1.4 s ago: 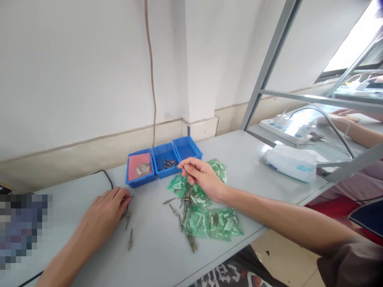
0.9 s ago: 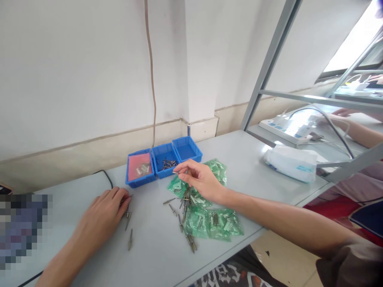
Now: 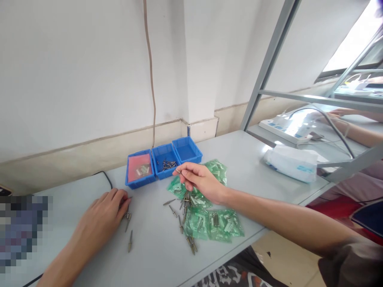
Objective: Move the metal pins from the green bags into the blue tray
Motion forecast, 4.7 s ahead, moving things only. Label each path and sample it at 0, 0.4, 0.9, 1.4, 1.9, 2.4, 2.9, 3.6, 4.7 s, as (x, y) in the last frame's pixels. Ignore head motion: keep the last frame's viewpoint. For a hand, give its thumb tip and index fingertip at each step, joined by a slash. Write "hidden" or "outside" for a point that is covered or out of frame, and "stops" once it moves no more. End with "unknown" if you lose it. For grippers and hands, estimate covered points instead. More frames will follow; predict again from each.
small metal pin: (178, 171) (177, 172) (174, 178) (174, 181) (176, 177) (177, 173) (175, 175) (177, 174) (171, 186)
left hand: (128, 200)/(124, 203) (128, 201)/(124, 202) (127, 200)/(126, 201) (127, 200)/(124, 201) (128, 201)/(126, 201) (131, 201)/(130, 201) stops
right hand: (181, 169)/(175, 174) (181, 170)/(176, 174) (179, 179)/(174, 177) (179, 180)/(173, 181) (180, 175)/(174, 179) (180, 171)/(177, 176) (181, 177)/(175, 174) (181, 171)/(179, 174) (175, 188)/(171, 182)

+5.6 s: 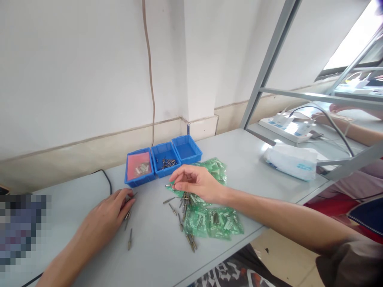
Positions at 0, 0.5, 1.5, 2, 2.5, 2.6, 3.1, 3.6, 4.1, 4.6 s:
small metal pin: (169, 185) (169, 186) (172, 175) (171, 166) hidden hidden hidden hidden hidden hidden
left hand: (133, 199)/(131, 198) (133, 200)/(131, 199) (133, 199)/(132, 198) (135, 199)/(134, 199) (141, 206)/(139, 199) (141, 205)/(139, 199) (141, 204)/(141, 200) stops
right hand: (175, 186)/(171, 181) (174, 188)/(178, 185) (179, 176)/(176, 175) (182, 173)/(173, 168) (180, 179)/(172, 165) (177, 187)/(170, 180) (176, 203)/(169, 205) (178, 200)/(168, 206) (175, 201)/(175, 201) (175, 197)/(176, 200)

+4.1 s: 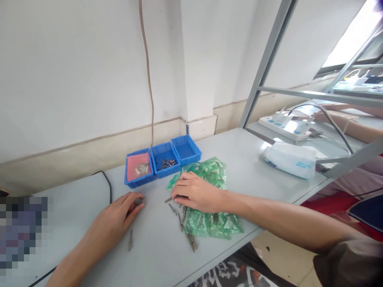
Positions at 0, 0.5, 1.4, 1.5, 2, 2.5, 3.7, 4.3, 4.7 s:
slim metal pin: (169, 199) (172, 201) (173, 180) stops
left hand: (142, 204)/(142, 200) (142, 205)/(142, 200) (140, 205)/(141, 201) (139, 204)/(140, 201) (139, 203)/(136, 206) (140, 204)/(132, 210) (140, 204)/(130, 213) stops
right hand: (175, 201)/(175, 202) (174, 198)/(176, 200) (180, 176)/(175, 181) (179, 177)/(175, 182) (180, 177)/(176, 182) (179, 177)/(176, 182) (179, 174)/(177, 179) (177, 180)/(176, 180) (179, 176)/(176, 182)

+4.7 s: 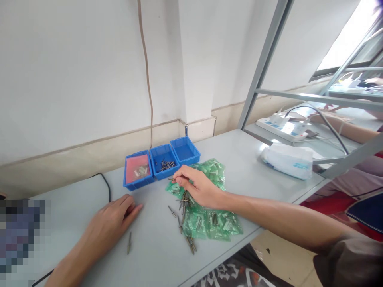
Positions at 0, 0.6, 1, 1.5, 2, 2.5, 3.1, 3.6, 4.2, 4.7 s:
slim metal pin: (172, 179) (173, 177) (173, 181) (174, 181) (173, 176) (176, 171) (179, 167) (179, 169) (174, 177) (175, 174)
right hand: (178, 178)/(176, 184) (178, 178)/(177, 181) (176, 182)/(177, 183) (176, 181)/(177, 183) (177, 176)/(177, 182) (179, 171)/(179, 178) (181, 166)/(180, 174) (179, 171)/(182, 172) (176, 179)/(179, 180) (179, 172)/(180, 181)

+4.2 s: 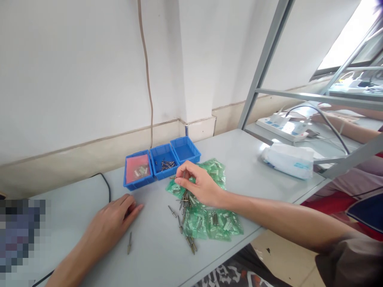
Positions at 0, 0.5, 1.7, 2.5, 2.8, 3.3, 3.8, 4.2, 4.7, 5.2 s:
slim metal pin: (175, 177) (176, 174) (176, 172) (172, 178) (174, 174) (175, 173) (176, 177) (173, 188) (177, 170) (177, 172)
right hand: (176, 179)/(180, 180) (180, 172)/(181, 181) (178, 173)/(181, 177) (175, 179)/(177, 183) (178, 174)/(179, 182) (179, 172)/(180, 180) (176, 179)/(181, 180) (175, 189)/(179, 188) (179, 171)/(180, 178) (177, 174)/(181, 176)

